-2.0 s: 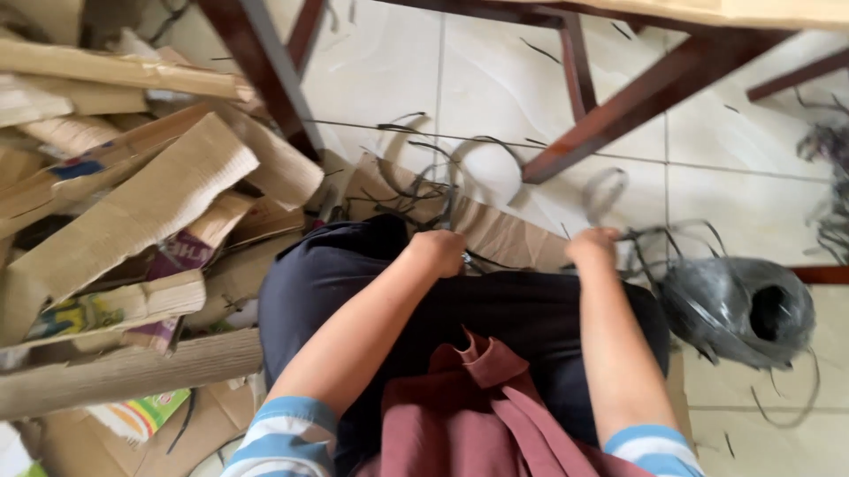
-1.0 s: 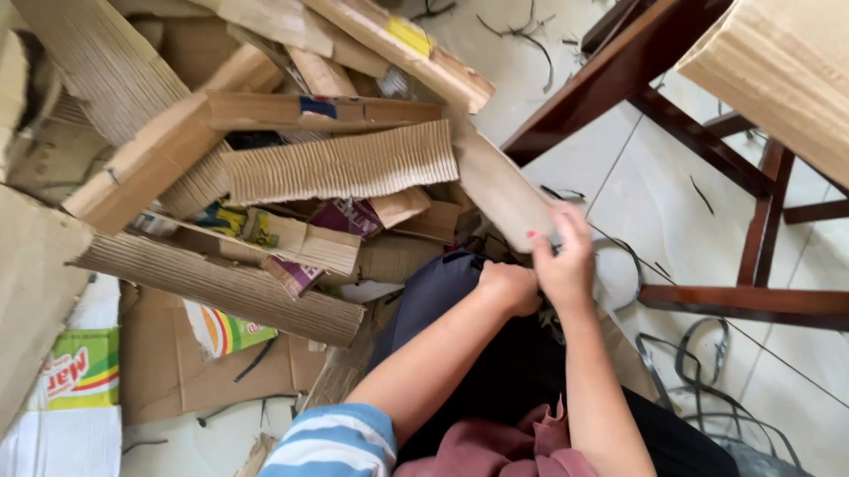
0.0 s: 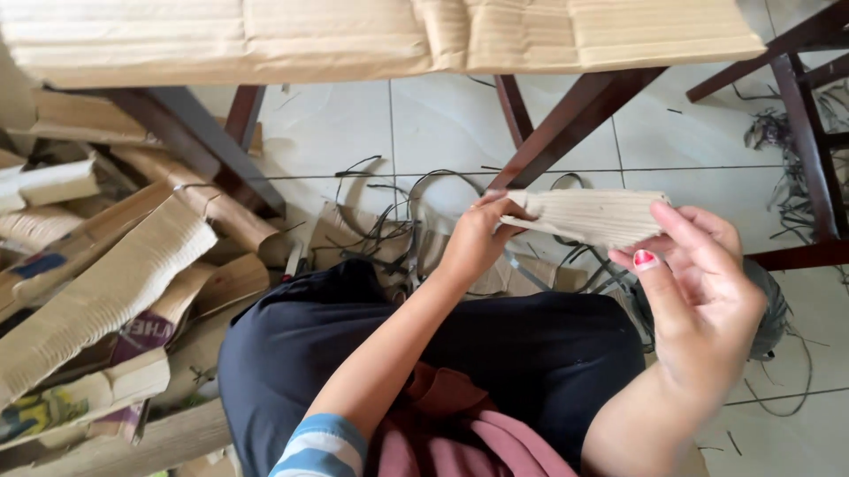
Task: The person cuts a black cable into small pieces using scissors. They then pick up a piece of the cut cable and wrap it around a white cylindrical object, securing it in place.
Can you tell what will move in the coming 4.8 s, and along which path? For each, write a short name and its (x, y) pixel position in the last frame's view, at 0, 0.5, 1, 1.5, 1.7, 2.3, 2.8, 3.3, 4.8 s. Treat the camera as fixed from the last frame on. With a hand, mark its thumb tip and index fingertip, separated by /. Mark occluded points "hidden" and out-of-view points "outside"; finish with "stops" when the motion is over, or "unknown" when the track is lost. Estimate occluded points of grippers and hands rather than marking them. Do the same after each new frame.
pale corrugated cardboard strip: (584, 216) (629, 154) (566, 141) stops
black plastic strap piece: hidden hidden (443, 215) (467, 234) (475, 245) (469, 232) (481, 221) (479, 222) (468, 230)
left hand: (521, 229)/(524, 214) (546, 198)/(535, 163) (468, 234)/(469, 222) (456, 243)/(460, 222) (474, 257)/(477, 225) (467, 232)/(466, 228) (474, 228)/(473, 221) (474, 224)/(477, 217) (465, 219)/(465, 220)
right hand: (644, 252)/(667, 214) (617, 189)/(619, 181) (574, 183)/(585, 168) (563, 187)/(602, 171) (509, 225)/(514, 214) (474, 236)/(474, 231) (480, 226)/(480, 226) (484, 230)/(486, 232) (481, 226)/(483, 223)

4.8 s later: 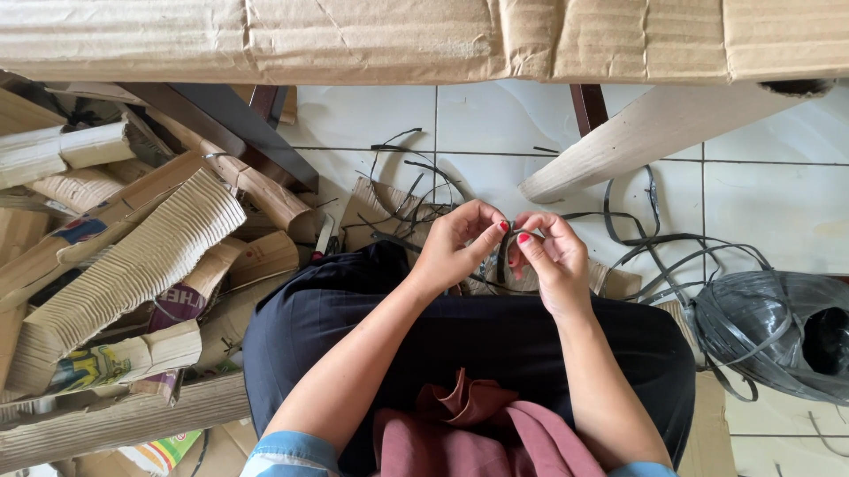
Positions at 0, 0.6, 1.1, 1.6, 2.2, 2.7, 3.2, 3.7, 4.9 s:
black plastic strap piece: (507, 238) (515, 247) (510, 239) (548, 259) (613, 361) (728, 381) (528, 111) (624, 258) (776, 141)
left hand: (505, 227)/(504, 226) (446, 183)/(452, 182) (509, 233)/(511, 228) (482, 236)/(485, 224) (407, 353)/(420, 363) (751, 435)/(734, 388) (463, 162)/(473, 160) (651, 281)/(629, 281) (565, 85)/(574, 84)
right hand: (522, 235)/(524, 231) (560, 217)/(554, 228) (514, 230)/(518, 226) (615, 226)/(613, 235) outside (788, 335)/(775, 334) (775, 282)/(776, 284) (688, 199)/(655, 158) (821, 86)/(815, 74)

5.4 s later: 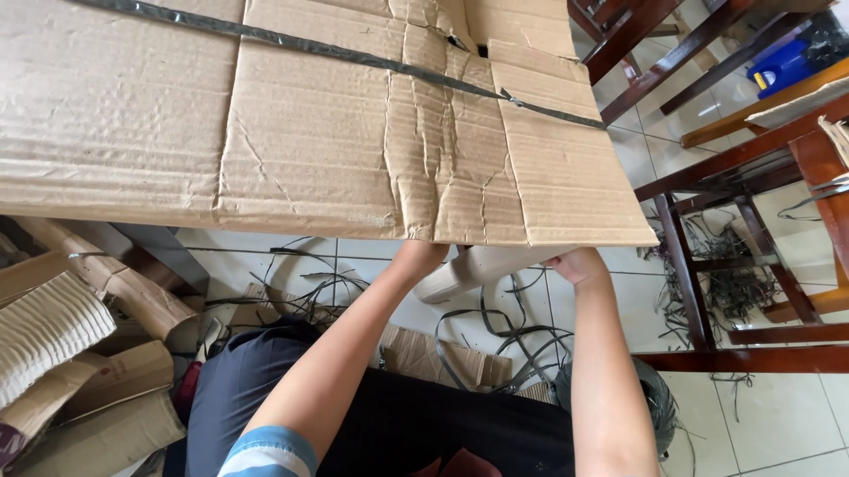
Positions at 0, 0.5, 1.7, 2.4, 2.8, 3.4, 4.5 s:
left hand: (456, 231)/(459, 224) (483, 249)/(477, 247) (531, 268)/(541, 261) (515, 262)/(509, 256) (525, 255)/(521, 260) (507, 243)/(506, 238) (523, 270)/(532, 261)
right hand: (566, 214)/(554, 204) (521, 260)/(575, 236) (540, 271)/(546, 271) (536, 278)/(526, 278) (542, 270)/(539, 277) (556, 263)/(548, 276) (545, 246)/(546, 254)

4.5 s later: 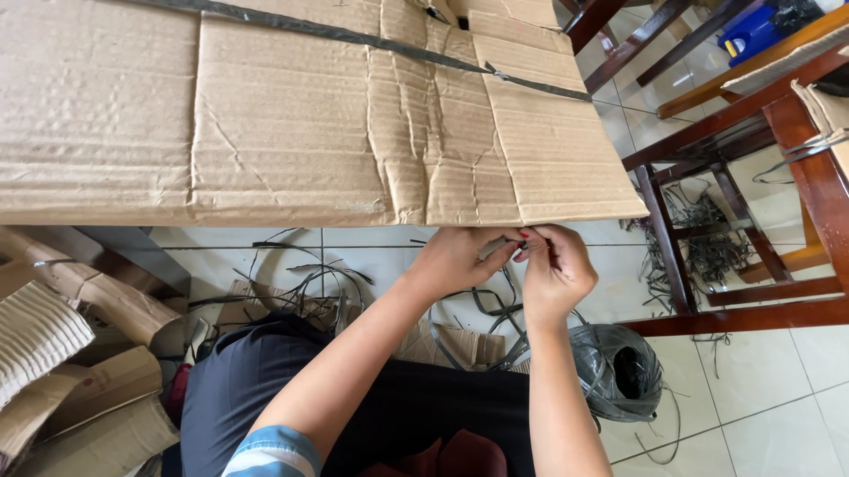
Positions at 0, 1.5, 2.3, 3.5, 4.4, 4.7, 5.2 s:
black plastic strap piece: hidden hidden (345, 319) (458, 326) (457, 330) (455, 319) (442, 316)
left hand: (511, 248)/(519, 239) (427, 203)/(431, 209) (404, 436)/(408, 426) (456, 328)/(458, 328) (460, 318)/(459, 318) (454, 303)/(455, 307) (409, 266)/(414, 269)
right hand: (531, 223)/(532, 230) (553, 240)/(550, 236) (361, 344)/(351, 329) (468, 326)/(469, 309) (462, 321)/(467, 324) (463, 323)/(470, 328) (479, 337)/(489, 334)

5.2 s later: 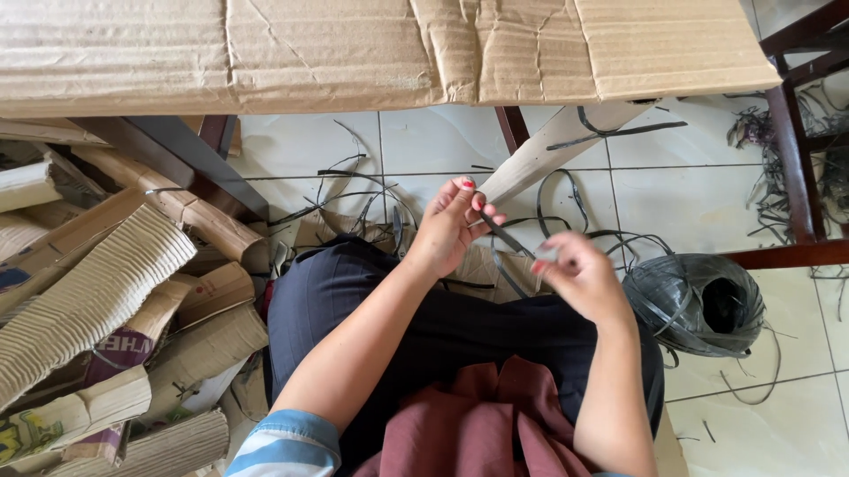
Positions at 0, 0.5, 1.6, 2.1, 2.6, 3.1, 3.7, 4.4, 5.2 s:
black plastic strap piece: (504, 235) (537, 242) (622, 177) (585, 218) (500, 175) (519, 210) (519, 189) (523, 178) (526, 171)
left hand: (469, 182)/(474, 184) (503, 227)/(502, 247) (502, 199)/(508, 185) (487, 153)/(490, 140) (479, 166)/(465, 145) (516, 212)/(513, 189) (518, 193)/(525, 156) (529, 194)/(525, 176) (542, 206)/(546, 192)
right hand: (544, 255)/(556, 253) (588, 216)/(576, 225) (619, 187)/(601, 196) (562, 166)/(573, 170) (550, 182)/(543, 182) (529, 207)/(531, 208) (522, 189)/(521, 197) (533, 184)/(537, 183) (529, 191)/(530, 202)

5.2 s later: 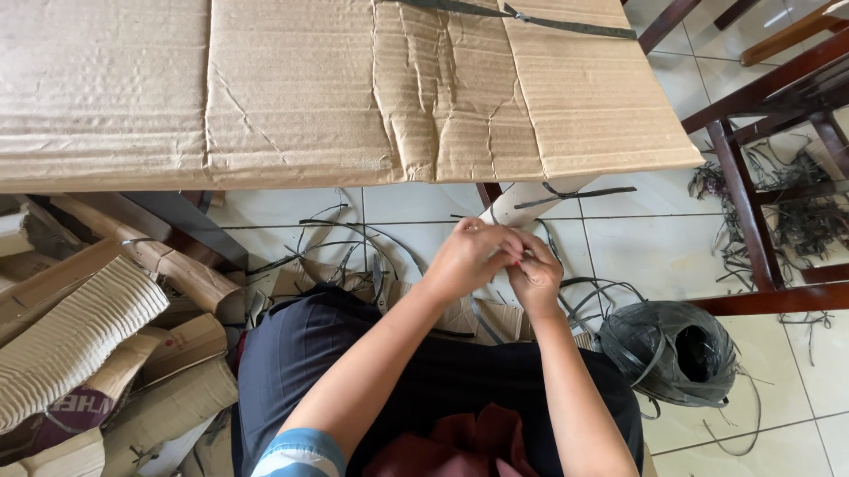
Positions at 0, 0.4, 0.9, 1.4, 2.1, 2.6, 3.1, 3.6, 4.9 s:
left hand: (516, 260)/(519, 247) (488, 231)/(499, 223) (497, 233)/(495, 229) (491, 238)/(488, 227) (482, 214)/(460, 217) (504, 226)/(498, 221) (496, 231)/(500, 228) (495, 231)/(497, 227) (449, 346)/(446, 337)
right hand: (505, 244)/(506, 254) (501, 237)/(501, 240) (502, 228)/(508, 231) (505, 240)/(502, 239) (529, 241)/(522, 235) (500, 250)/(504, 251) (503, 228)/(522, 229) (500, 234)/(497, 229) (452, 317)/(453, 308)

